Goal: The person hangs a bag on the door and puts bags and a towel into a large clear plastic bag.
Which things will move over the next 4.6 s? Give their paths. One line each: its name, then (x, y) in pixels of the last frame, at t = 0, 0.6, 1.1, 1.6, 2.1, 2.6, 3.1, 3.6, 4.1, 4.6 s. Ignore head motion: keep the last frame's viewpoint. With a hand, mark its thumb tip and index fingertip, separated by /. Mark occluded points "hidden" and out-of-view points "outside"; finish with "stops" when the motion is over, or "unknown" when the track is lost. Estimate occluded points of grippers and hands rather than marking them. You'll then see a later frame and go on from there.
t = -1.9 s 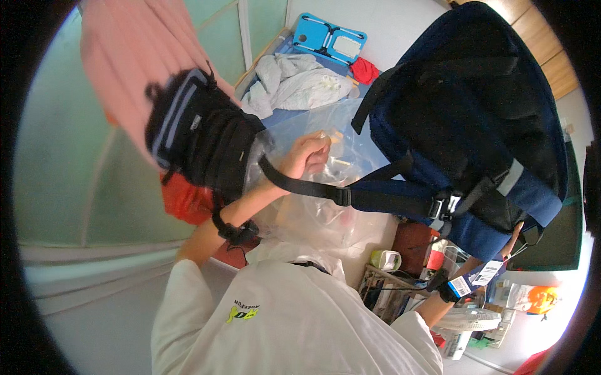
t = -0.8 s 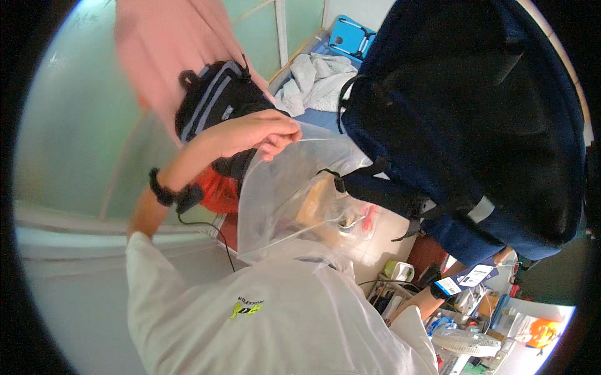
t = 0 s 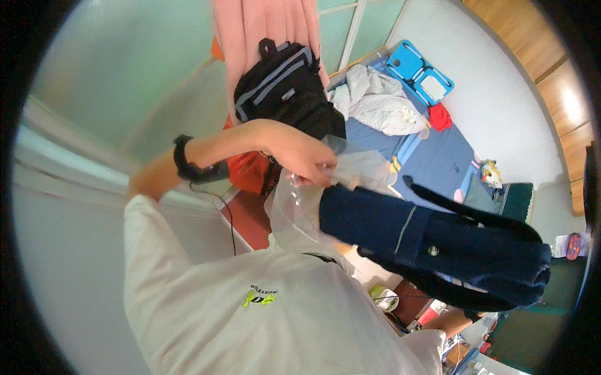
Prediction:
navy blue backpack: (434, 244) (430, 249) (390, 273) (381, 269) (384, 264) (378, 230) (396, 166) (399, 159) (403, 151) (384, 151)
large clear plastic bag: (310, 202) (308, 196) (304, 191) (302, 185) (320, 179) (321, 173) (305, 192) (305, 194) (310, 196) (310, 194)
left hand: (328, 188)/(319, 184) (355, 147)/(352, 155) (345, 172)/(361, 155) (384, 183)/(387, 181) (405, 182)/(402, 176) (394, 172)/(395, 171) (331, 147)/(339, 145) (312, 170)/(325, 155) (306, 194)/(319, 184) (305, 169)/(308, 165)
right hand: (504, 276)/(517, 263) (491, 292)/(498, 278) (481, 299)/(485, 285) (476, 297)/(479, 289) (479, 276)/(483, 262) (468, 219)/(470, 204) (469, 171)/(478, 162) (469, 158)/(474, 150) (468, 162)/(468, 143) (445, 150)/(438, 126)

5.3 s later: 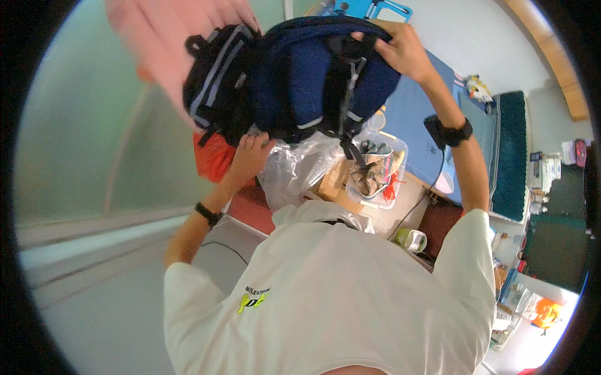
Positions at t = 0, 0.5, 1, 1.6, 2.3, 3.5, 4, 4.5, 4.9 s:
navy blue backpack: (324, 78) (314, 75) (318, 77) (316, 79) (317, 81) (320, 85) (321, 84) (335, 106) (340, 106)
large clear plastic bag: (296, 169) (287, 161) (288, 158) (291, 162) (294, 164) (294, 165) (296, 170) (299, 187) (290, 187)
left hand: (268, 150)/(273, 141) (336, 158)/(323, 142) (353, 161)/(345, 146) (351, 152)/(344, 153) (358, 135)/(360, 147) (365, 144)/(363, 149) (366, 152)/(368, 147) (312, 194)/(312, 182) (273, 163)/(277, 155)
right hand: (362, 37)/(356, 28) (338, 30)/(342, 27) (339, 31)/(341, 25) (342, 36)/(347, 31) (327, 40)/(326, 28) (339, 48)/(340, 35) (348, 47)/(351, 37) (371, 65)/(376, 64) (377, 68)/(381, 68)

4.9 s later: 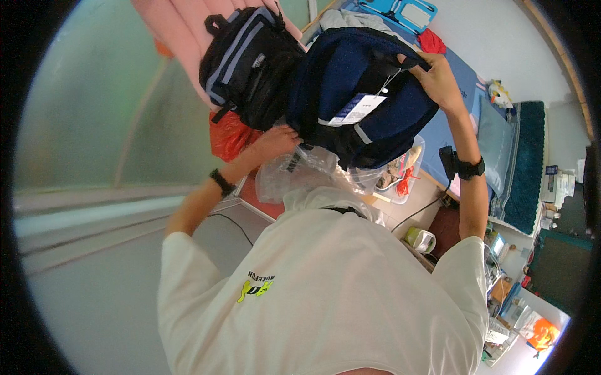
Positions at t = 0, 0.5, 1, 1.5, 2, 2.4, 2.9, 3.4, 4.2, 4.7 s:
navy blue backpack: (362, 97) (369, 97) (366, 96) (369, 95) (370, 94) (368, 94) (379, 104) (377, 113) (356, 122) (351, 124)
large clear plastic bag: (305, 173) (299, 170) (300, 160) (309, 159) (311, 156) (316, 161) (305, 174) (290, 175) (282, 171) (283, 167)
left hand: (291, 147)/(295, 141) (294, 134)/(299, 129) (338, 172)/(332, 169) (356, 168)/(356, 164) (371, 170)/(374, 166) (377, 171)/(377, 166) (300, 160)/(309, 155) (304, 141)/(305, 135) (280, 125)/(281, 127) (289, 115)/(296, 115)
right hand: (401, 61)/(405, 62) (410, 66)/(409, 65) (402, 62)/(403, 63) (398, 62)/(402, 60) (394, 61)/(400, 62) (396, 62)/(399, 60) (431, 82)/(434, 92) (424, 91)/(425, 100) (414, 104)/(413, 110) (398, 111)/(397, 109)

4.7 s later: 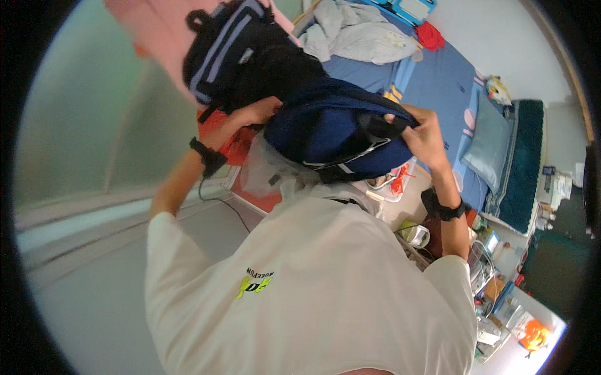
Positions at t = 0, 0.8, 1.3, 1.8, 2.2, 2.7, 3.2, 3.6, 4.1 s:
navy blue backpack: (340, 129) (339, 165) (330, 164) (317, 163) (312, 156) (314, 162) (310, 179) (309, 191) (323, 191)
large clear plastic bag: (274, 169) (266, 157) (291, 142) (287, 148) (290, 148) (304, 146) (310, 156) (302, 140) (308, 151)
left hand: (279, 116)/(287, 116) (292, 141)/(307, 143) (303, 129)/(301, 127) (330, 136)/(330, 134) (346, 144)/(343, 143) (360, 143)/(355, 139) (367, 153)/(358, 148) (356, 160)/(354, 155) (278, 161)/(273, 154)
right hand: (388, 117)/(388, 113) (399, 179)/(395, 160) (382, 188)/(375, 167) (365, 197)/(350, 162) (355, 195)/(340, 161) (352, 199)/(338, 164) (337, 211)/(320, 179) (356, 204)/(338, 180) (384, 208)/(374, 186)

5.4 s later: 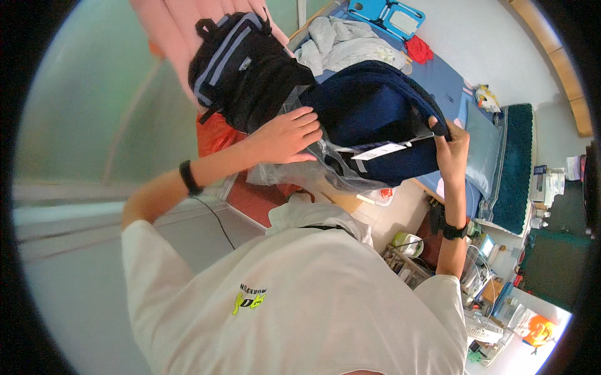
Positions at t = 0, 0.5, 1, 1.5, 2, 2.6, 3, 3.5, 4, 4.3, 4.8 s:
navy blue backpack: (371, 122) (371, 126) (371, 124) (370, 122) (366, 125) (369, 118) (370, 112) (362, 109) (363, 150) (368, 155) (360, 154)
large clear plastic bag: (305, 164) (308, 167) (310, 164) (302, 155) (304, 150) (319, 155) (312, 141) (298, 128) (304, 153) (315, 173) (328, 166)
left hand: (311, 154)/(318, 130) (310, 141)/(313, 131) (312, 138)/(308, 129) (311, 113)/(306, 107) (332, 119)/(332, 105) (347, 128)/(341, 120) (348, 156)/(354, 141) (380, 180)/(381, 178) (361, 203)/(361, 190) (311, 155)/(315, 139) (352, 104)/(356, 101)
right hand: (431, 120)/(435, 131) (429, 115)/(432, 127) (435, 114)/(437, 125) (438, 114)/(437, 123) (433, 118)/(428, 118) (437, 113)/(431, 120) (437, 116)/(428, 123) (430, 116)/(428, 132) (426, 157)/(427, 164) (434, 165)/(434, 174) (430, 157)/(431, 165)

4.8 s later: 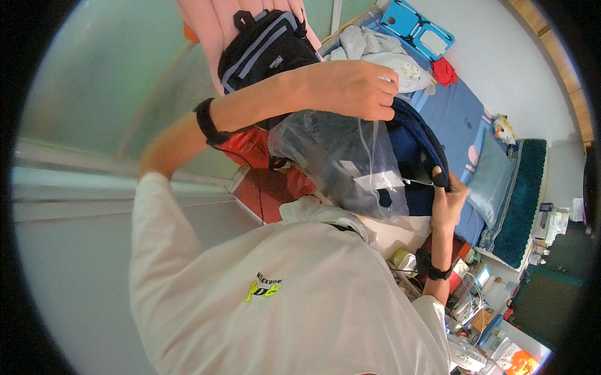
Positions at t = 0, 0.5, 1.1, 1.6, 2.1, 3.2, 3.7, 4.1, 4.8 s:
navy blue backpack: (371, 157) (362, 141) (386, 131) (385, 119) (399, 118) (394, 147) (385, 158) (378, 164) (384, 158)
large clear plastic bag: (338, 161) (359, 153) (396, 125) (412, 103) (413, 98) (403, 172) (405, 183) (407, 182) (406, 176)
left hand: (368, 107)/(372, 105) (448, 113)/(447, 109) (413, 57)/(412, 37) outside (316, 4)/outside (323, 192)/(324, 139) (351, 250)/(361, 203) (352, 171)/(337, 168) (369, 121)/(352, 130)
right hand: (436, 168)/(437, 177) (429, 168)/(427, 162) (443, 185)/(448, 171) (518, 149)/(513, 144) (531, 112)/(528, 109) (479, 237)/(481, 222) (475, 222)/(476, 215) (482, 215)/(484, 211) (491, 206)/(484, 196)

